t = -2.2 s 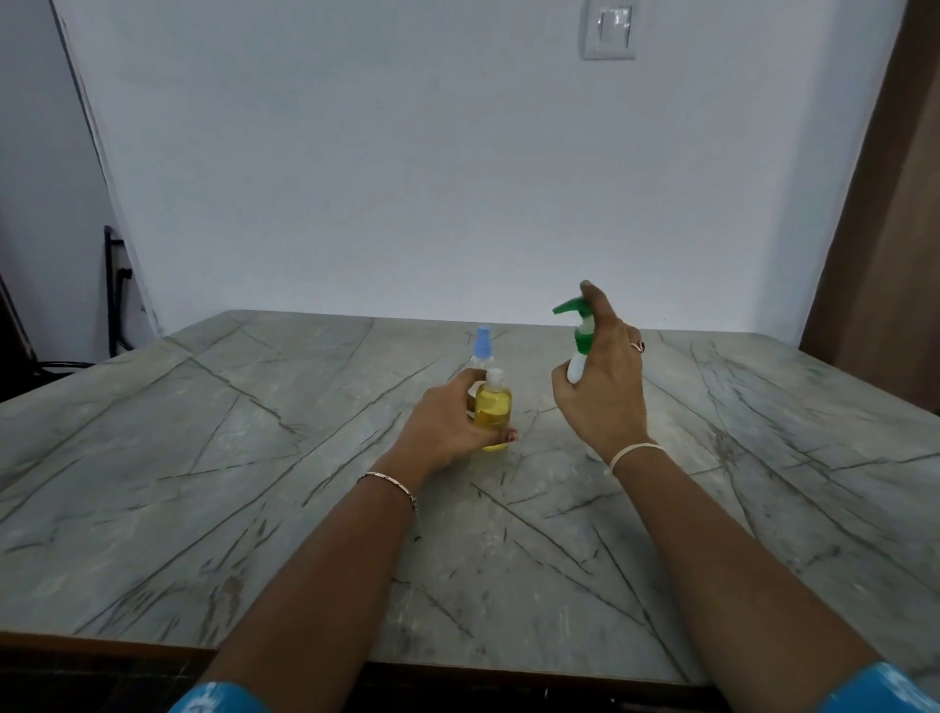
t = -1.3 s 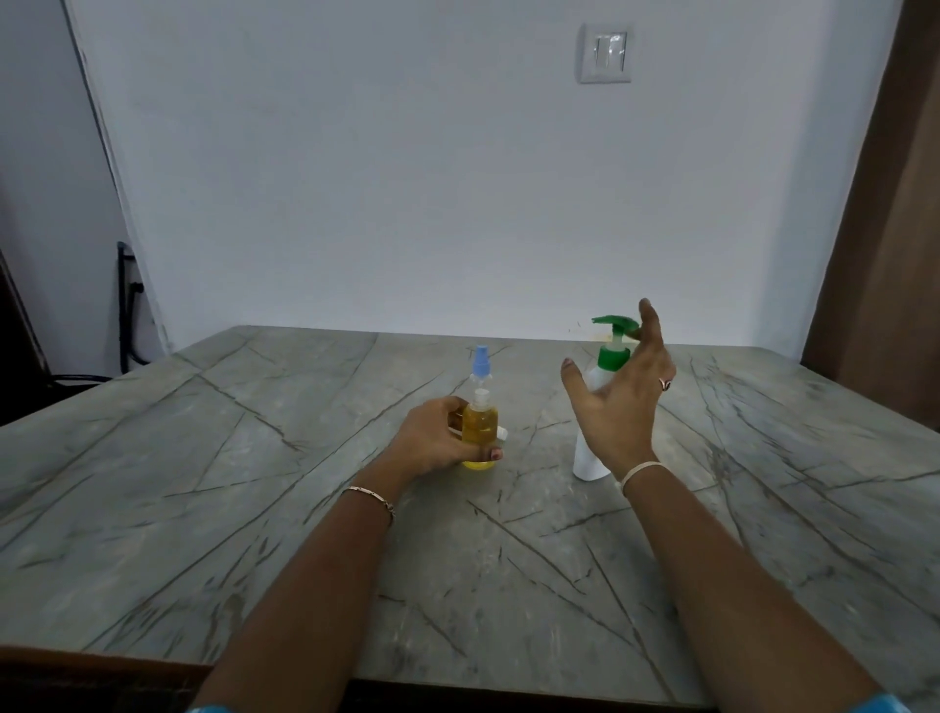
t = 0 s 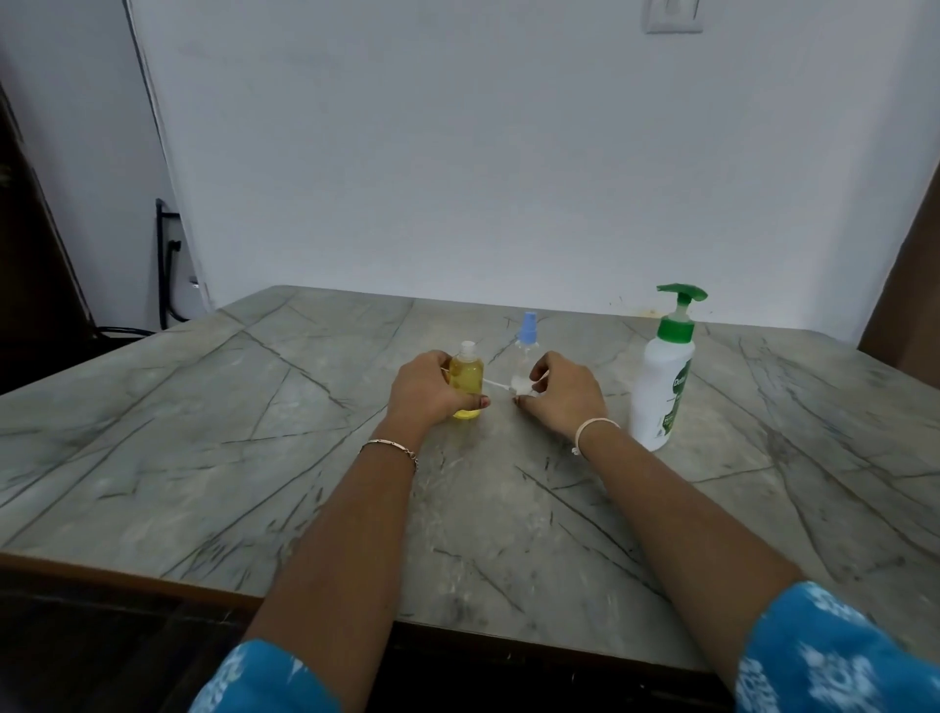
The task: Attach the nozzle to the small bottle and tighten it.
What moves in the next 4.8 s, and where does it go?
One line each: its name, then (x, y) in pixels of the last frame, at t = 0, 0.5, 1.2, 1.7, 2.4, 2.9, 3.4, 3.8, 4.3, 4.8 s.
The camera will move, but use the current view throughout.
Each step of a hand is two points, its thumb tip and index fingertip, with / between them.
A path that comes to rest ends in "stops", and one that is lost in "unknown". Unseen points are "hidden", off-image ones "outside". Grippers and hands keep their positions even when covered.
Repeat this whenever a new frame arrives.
small bottle of yellow liquid: (466, 384) (466, 382) (508, 396) (523, 406) stops
white spray nozzle with tube: (523, 388) (535, 367) (590, 289) (604, 283) (551, 320) (529, 346) (533, 353) stops
left hand: (492, 397)/(452, 363) (494, 392)/(450, 361) (530, 408)/(505, 381) (537, 417)/(520, 383) (540, 415)/(521, 384) (540, 415)/(527, 387) (538, 410)/(527, 382) stops
right hand: (515, 396)/(533, 378) (524, 361)/(534, 359) (576, 286)/(569, 291) (585, 277)/(588, 303) (532, 324)/(542, 333) (526, 348)/(521, 341) (530, 357)/(518, 348) (513, 353)/(531, 336) (533, 344)/(525, 327) (516, 358)/(512, 334)

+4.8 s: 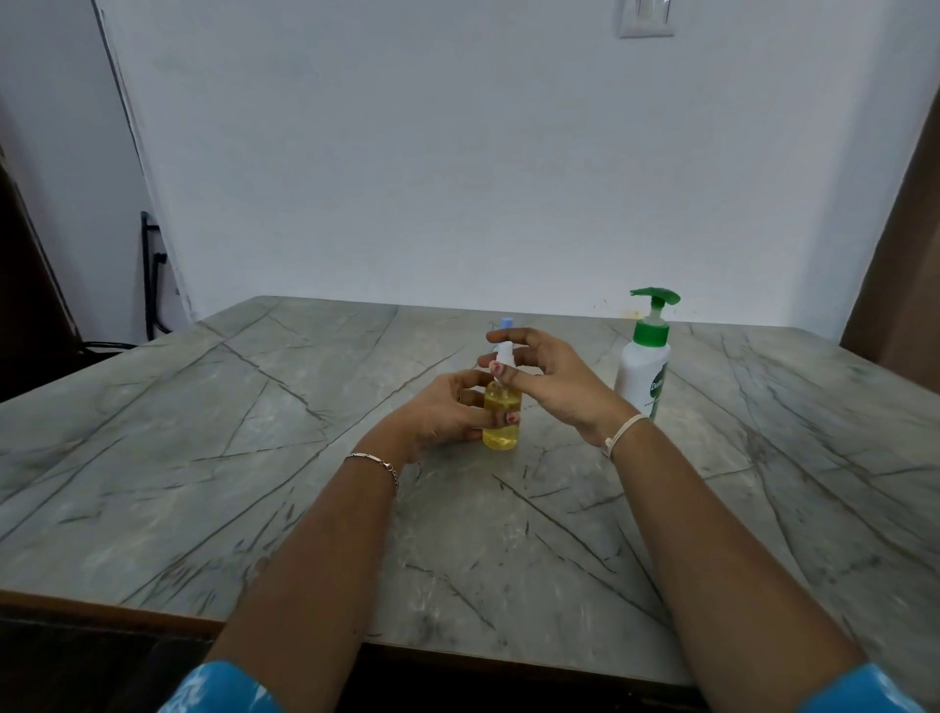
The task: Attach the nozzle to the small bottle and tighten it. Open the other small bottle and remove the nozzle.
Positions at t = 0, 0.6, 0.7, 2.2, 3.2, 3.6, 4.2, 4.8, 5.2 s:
small bottle of yellow liquid: (501, 413) (502, 413) (502, 413) (499, 411) (497, 409) (497, 406) (442, 388) (409, 380) (407, 378)
white spray nozzle with tube: (504, 360) (505, 361) (505, 361) (502, 361) (501, 359) (501, 356) (443, 344) (409, 336) (408, 336)
left hand: (514, 419)/(505, 386) (514, 420)/(504, 388) (514, 419)/(504, 387) (511, 419)/(503, 387) (516, 416)/(496, 381) (518, 415)/(496, 380) (473, 384)/(435, 367) (438, 372)/(401, 358) (439, 378)/(396, 357)
right hand: (491, 365)/(487, 341) (500, 365)/(489, 348) (499, 370)/(490, 349) (491, 373)/(498, 353) (491, 368)/(502, 343) (493, 367)/(502, 343) (502, 370)/(507, 353) (509, 378)/(523, 354) (473, 384)/(508, 351)

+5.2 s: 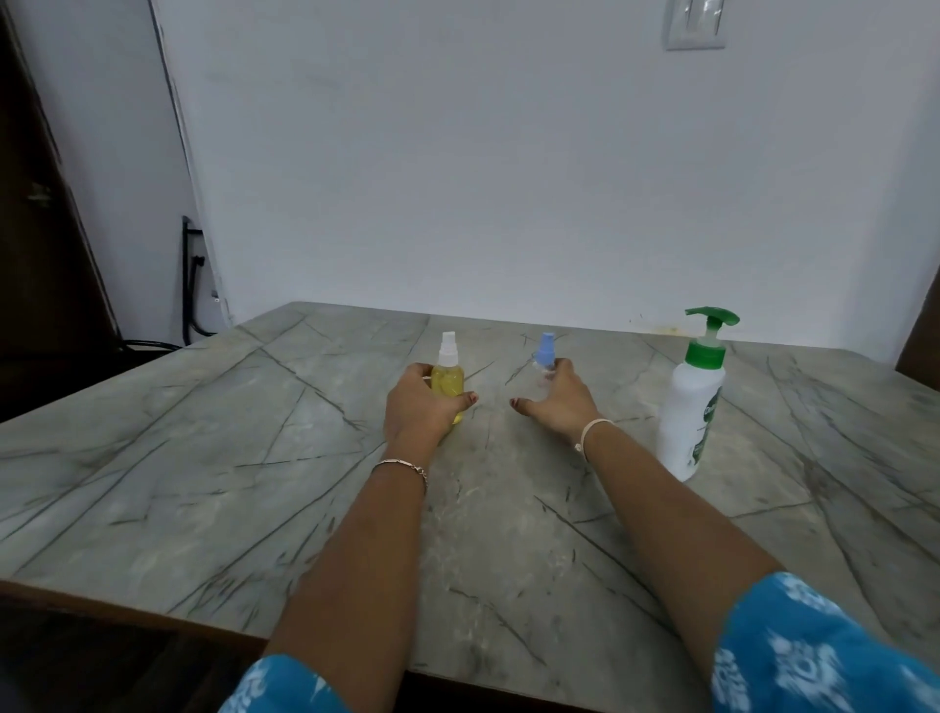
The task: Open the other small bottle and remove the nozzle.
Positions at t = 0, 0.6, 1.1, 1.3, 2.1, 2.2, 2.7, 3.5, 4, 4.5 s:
small clear bottle: (540, 387) (531, 401) (538, 426) (538, 429) (556, 435) (557, 436) (556, 436) (557, 434) (557, 433) (538, 430)
blue spray nozzle with tube: (546, 350) (533, 363) (541, 383) (541, 383) (564, 387) (564, 388) (563, 388) (562, 381) (570, 370) (619, 331)
left hand: (477, 392)/(434, 369) (492, 383)/(410, 364) (547, 414)/(518, 369) (564, 435)/(539, 405) (575, 456)/(566, 422) (572, 456)/(566, 427) (571, 458)/(562, 430) (574, 458)/(565, 432) (575, 459)/(563, 431) (547, 459)/(540, 430)
right hand: (511, 399)/(547, 367) (508, 418)/(526, 393) (514, 445)/(534, 422) (521, 463)/(533, 420) (535, 390)/(562, 381) (539, 388)/(560, 381) (562, 394)/(573, 374) (539, 391)/(546, 368) (553, 382)/(557, 364) (605, 336)/(622, 308)

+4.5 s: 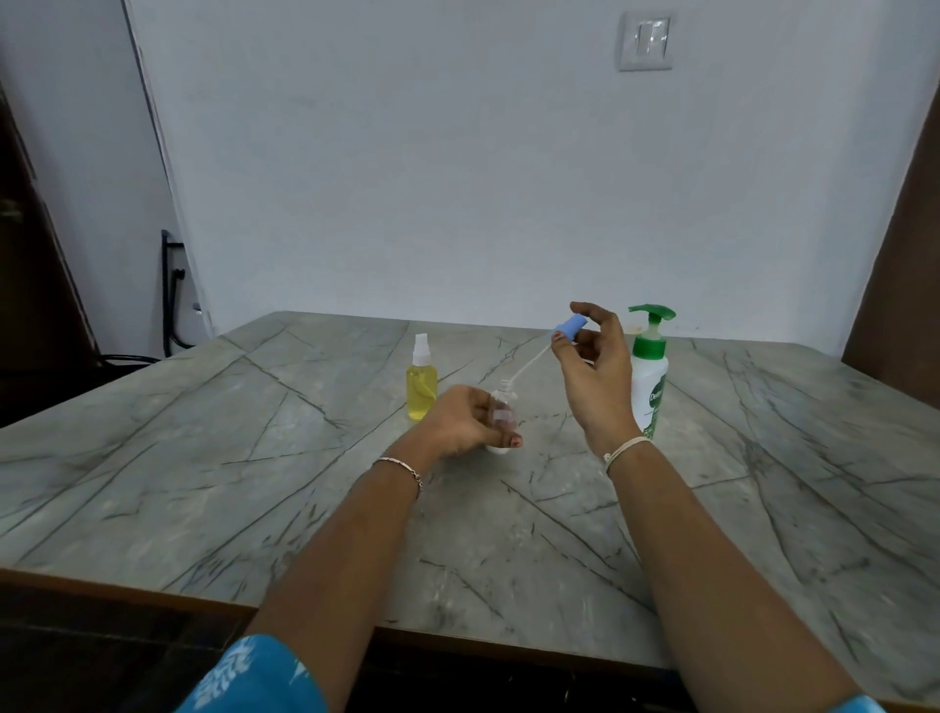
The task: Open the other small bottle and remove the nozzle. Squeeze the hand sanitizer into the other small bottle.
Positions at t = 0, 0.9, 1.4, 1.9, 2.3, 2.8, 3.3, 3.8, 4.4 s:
white sanitizer bottle with green pump: (643, 393) (643, 393) (643, 393) (643, 393) (643, 393) (643, 393) (643, 393) (649, 399) (659, 408)
small clear bottle: (502, 420) (360, 404) (366, 406) (383, 407) (483, 423) (543, 432) (560, 423) stops
blue spray nozzle with tube: (570, 328) (441, 408) (437, 418) stops
left hand: (513, 447)/(507, 422) (390, 424)/(367, 410) (394, 423)/(374, 406) (409, 426)/(389, 408) (510, 449)/(487, 423) (569, 455)/(546, 430) (586, 449)/(565, 422) (586, 441)/(566, 416) (587, 442)/(564, 413)
right hand: (559, 333)/(573, 308) (446, 415)/(451, 403) (436, 422)/(448, 411) (466, 424)/(479, 404) (526, 420)/(532, 410) (618, 390)/(621, 381) (582, 376)/(680, 307) (610, 392)/(644, 284) (616, 423)/(576, 347)

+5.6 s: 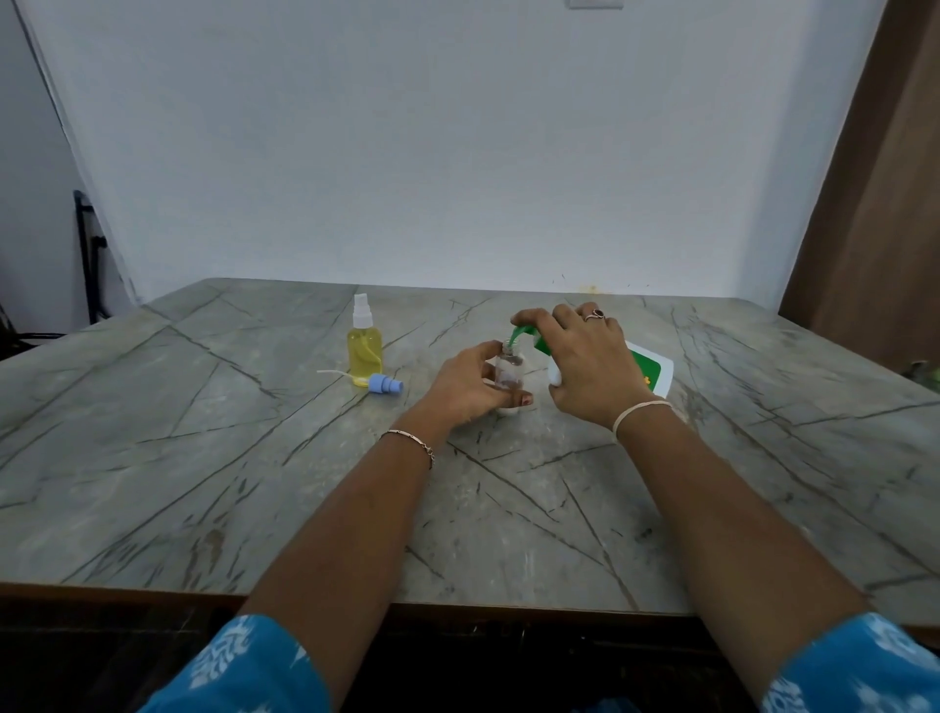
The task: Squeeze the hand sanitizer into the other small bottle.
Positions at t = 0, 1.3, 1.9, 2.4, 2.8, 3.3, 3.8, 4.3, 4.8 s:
left hand: (535, 400)/(519, 363) (538, 365)/(511, 349) (535, 354)/(505, 344) (534, 353)/(502, 343) (533, 354)/(505, 344) (536, 358)/(507, 346) (536, 356)/(504, 343) (534, 357)/(511, 347) (537, 359)/(512, 348)

